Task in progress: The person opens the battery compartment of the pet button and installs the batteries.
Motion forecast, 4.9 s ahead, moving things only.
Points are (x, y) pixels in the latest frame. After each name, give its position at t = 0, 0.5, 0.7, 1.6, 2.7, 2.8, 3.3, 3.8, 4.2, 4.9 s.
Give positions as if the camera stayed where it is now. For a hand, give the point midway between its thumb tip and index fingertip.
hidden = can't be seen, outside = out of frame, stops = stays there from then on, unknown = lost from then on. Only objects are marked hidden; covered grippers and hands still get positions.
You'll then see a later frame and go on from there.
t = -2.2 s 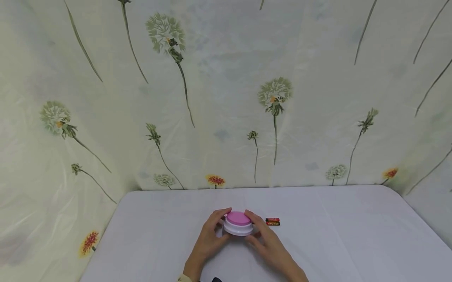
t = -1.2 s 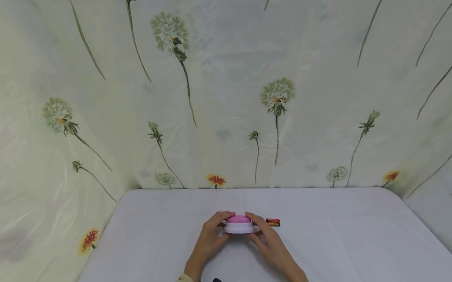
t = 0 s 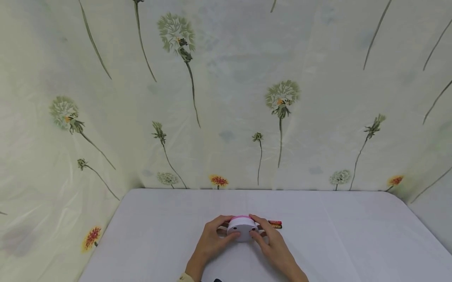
left hand: (246, 223) (247, 223) (249, 223) (252, 229) stops
right hand: (258, 221) (258, 220) (257, 220) (258, 221) (258, 220) (259, 220) (255, 228) (254, 234) (253, 235) (251, 239)

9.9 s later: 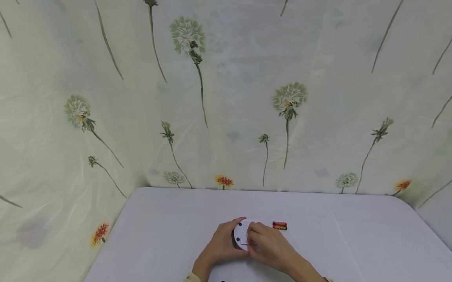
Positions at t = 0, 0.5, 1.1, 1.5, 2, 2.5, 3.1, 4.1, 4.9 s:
white battery compartment cover: (244, 240) (245, 241) (246, 241) (250, 241) (253, 242) (257, 242) (261, 245) (267, 249) (269, 255)
right hand: (258, 243) (257, 243) (260, 243) (263, 242) (267, 244) (270, 245) (273, 247) (280, 252) (281, 258)

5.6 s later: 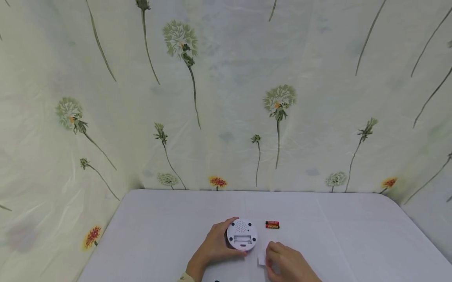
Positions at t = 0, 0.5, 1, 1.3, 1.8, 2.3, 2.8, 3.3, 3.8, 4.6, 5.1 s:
right hand: (276, 263) (276, 265) (275, 266) (275, 266) (277, 259) (281, 237) (282, 227) stops

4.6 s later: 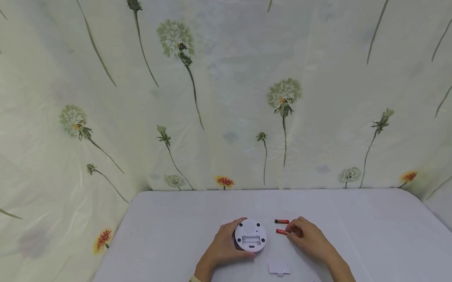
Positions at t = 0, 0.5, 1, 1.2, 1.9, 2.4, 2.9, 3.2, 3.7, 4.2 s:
red and black battery: (282, 232) (283, 226) (284, 222) (283, 222) (280, 224) (275, 227) (273, 230) (272, 230) (268, 232) (266, 234)
right hand: (293, 229) (294, 226) (294, 220) (293, 220) (290, 222) (286, 224) (282, 226) (282, 227) (278, 228) (276, 231)

